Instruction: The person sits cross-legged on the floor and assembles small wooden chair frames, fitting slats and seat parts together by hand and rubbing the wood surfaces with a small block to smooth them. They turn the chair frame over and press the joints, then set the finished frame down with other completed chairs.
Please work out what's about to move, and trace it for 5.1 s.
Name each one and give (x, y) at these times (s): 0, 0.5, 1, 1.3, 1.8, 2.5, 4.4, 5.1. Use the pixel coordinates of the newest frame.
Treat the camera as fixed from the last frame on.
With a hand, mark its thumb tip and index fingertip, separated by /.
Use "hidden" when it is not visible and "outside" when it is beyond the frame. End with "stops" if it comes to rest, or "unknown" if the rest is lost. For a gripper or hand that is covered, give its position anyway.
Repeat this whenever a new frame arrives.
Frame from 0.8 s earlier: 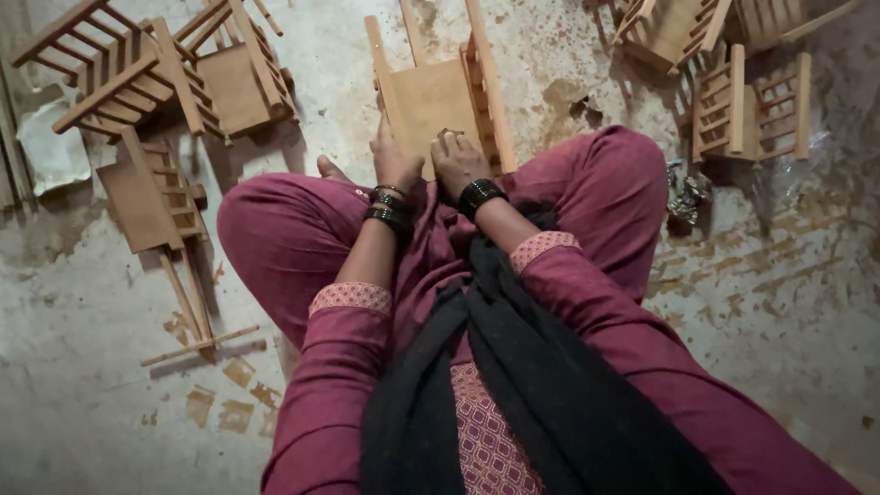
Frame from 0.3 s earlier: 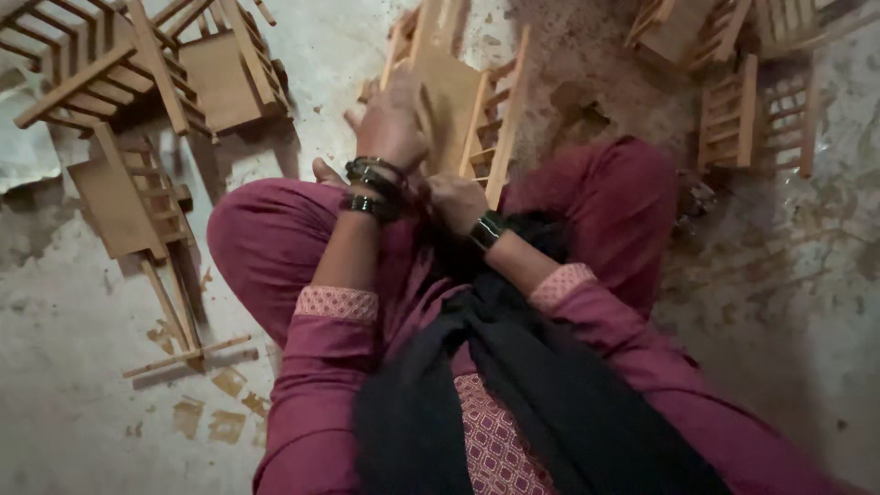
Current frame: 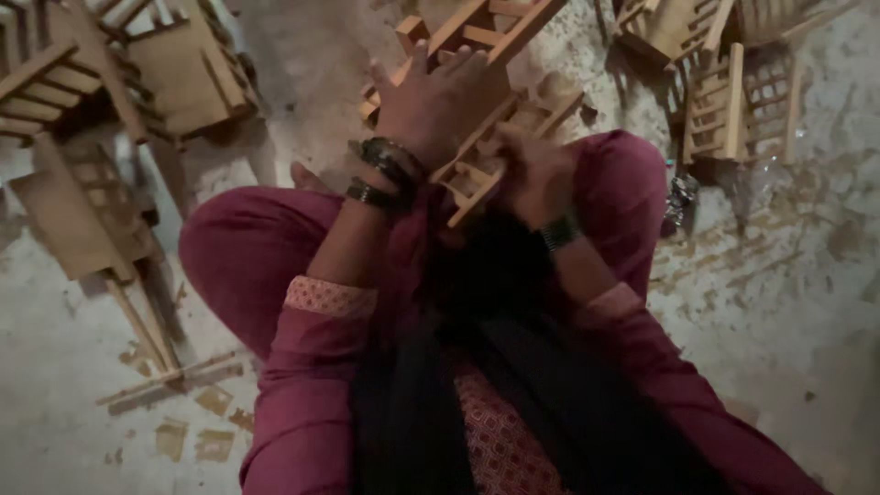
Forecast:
small wooden chair frame with slatted sides: (474, 89) (482, 110) (490, 108) (492, 103) (485, 104) (484, 100) (458, 89) (453, 89)
small sanding block: (512, 123) (557, 120) hidden hidden hidden (546, 91) hidden hidden
left hand: (457, 126)/(471, 51) (472, 161)/(499, 71) (484, 166)/(511, 78) (478, 162)/(512, 77) (478, 156)/(508, 75) (471, 86)/(433, 33) (414, 57)/(383, 25) (413, 46)/(403, 46)
right hand: (514, 156)/(502, 132) (557, 138)/(548, 120) (534, 83)/(542, 86) (515, 139)/(503, 127) (492, 132)/(485, 111) (555, 92)/(542, 85) unknown

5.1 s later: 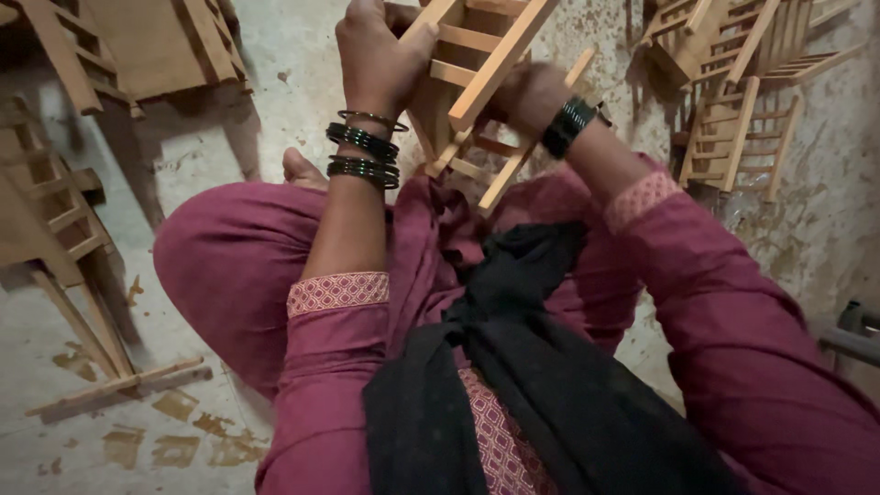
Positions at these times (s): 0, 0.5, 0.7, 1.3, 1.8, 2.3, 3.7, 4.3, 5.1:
small wooden chair frame with slatted sides: (467, 80) (470, 81) (470, 80) (481, 81) (485, 83) (487, 71) hidden (405, 49) (411, 52)
small sanding block: hidden hidden hidden hidden hidden (583, 33) (498, 150) (437, 129) (492, 46)
left hand: (430, 23)/(416, 19) (430, 19)/(418, 18) (433, 17)/(420, 23) (452, 22)/(431, 14) (453, 23)/(438, 18) (444, 21)/outside unknown
right hand: (490, 99)/(501, 93) (483, 113)/(494, 108) (482, 128)/(486, 124) (533, 48)/(542, 46) (523, 98)/(525, 96) (584, 30)/(564, 35) (517, 178)/(496, 152) (458, 153)/(443, 121) (495, 90)/(474, 55)

